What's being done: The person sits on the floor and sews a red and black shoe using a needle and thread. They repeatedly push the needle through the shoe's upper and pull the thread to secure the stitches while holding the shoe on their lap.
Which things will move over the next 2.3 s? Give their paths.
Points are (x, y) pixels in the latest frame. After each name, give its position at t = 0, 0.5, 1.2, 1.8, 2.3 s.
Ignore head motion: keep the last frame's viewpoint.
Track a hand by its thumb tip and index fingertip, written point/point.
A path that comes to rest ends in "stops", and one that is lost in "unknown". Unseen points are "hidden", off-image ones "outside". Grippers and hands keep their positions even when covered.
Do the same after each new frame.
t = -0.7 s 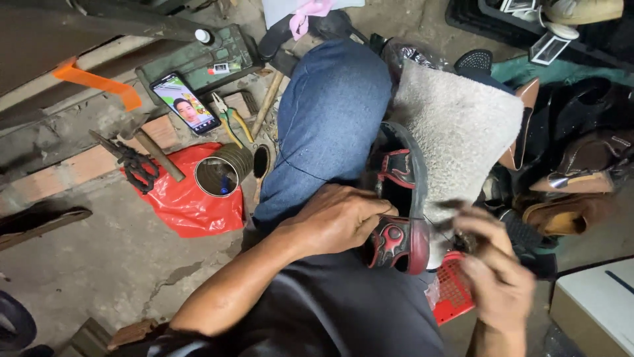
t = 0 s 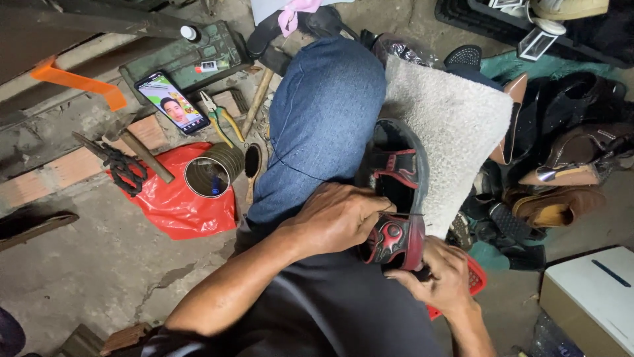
red and black sandal: (398, 201) (424, 197) (430, 199) stops
metal sewing needle: (404, 213) (412, 179) (388, 165) hidden hidden
left hand: (370, 214)/(385, 210) (399, 197)/(422, 197) (349, 198)/(371, 163) (377, 230)/(402, 210) (384, 228)/(407, 206)
right hand: (388, 272)/(406, 248) (458, 264)/(468, 245) (466, 245)/(494, 237) (469, 249)/(471, 245) (471, 255)/(472, 211)

